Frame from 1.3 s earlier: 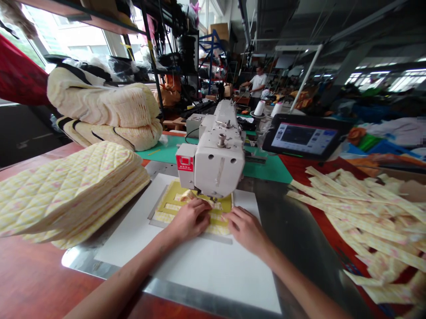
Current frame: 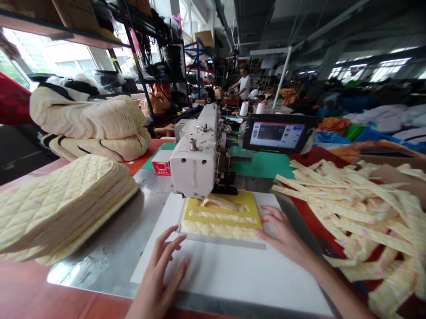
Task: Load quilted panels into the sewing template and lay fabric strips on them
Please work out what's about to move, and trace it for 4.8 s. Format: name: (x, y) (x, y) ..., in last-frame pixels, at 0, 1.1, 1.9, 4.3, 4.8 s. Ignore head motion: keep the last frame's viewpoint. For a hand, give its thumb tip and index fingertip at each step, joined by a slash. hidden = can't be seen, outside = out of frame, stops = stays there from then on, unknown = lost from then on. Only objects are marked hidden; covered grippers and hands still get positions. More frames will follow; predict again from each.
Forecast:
yellow quilted panel with strip: (218, 225) (141, 286) hidden hidden hidden
yellow quilted panel: (60, 191) (60, 191) (60, 191) (47, 192) (166, 281)
left hand: (184, 259)/(187, 237) (155, 295)/(145, 270) unknown
right hand: (257, 230)/(260, 225) outside/(174, 308) unknown

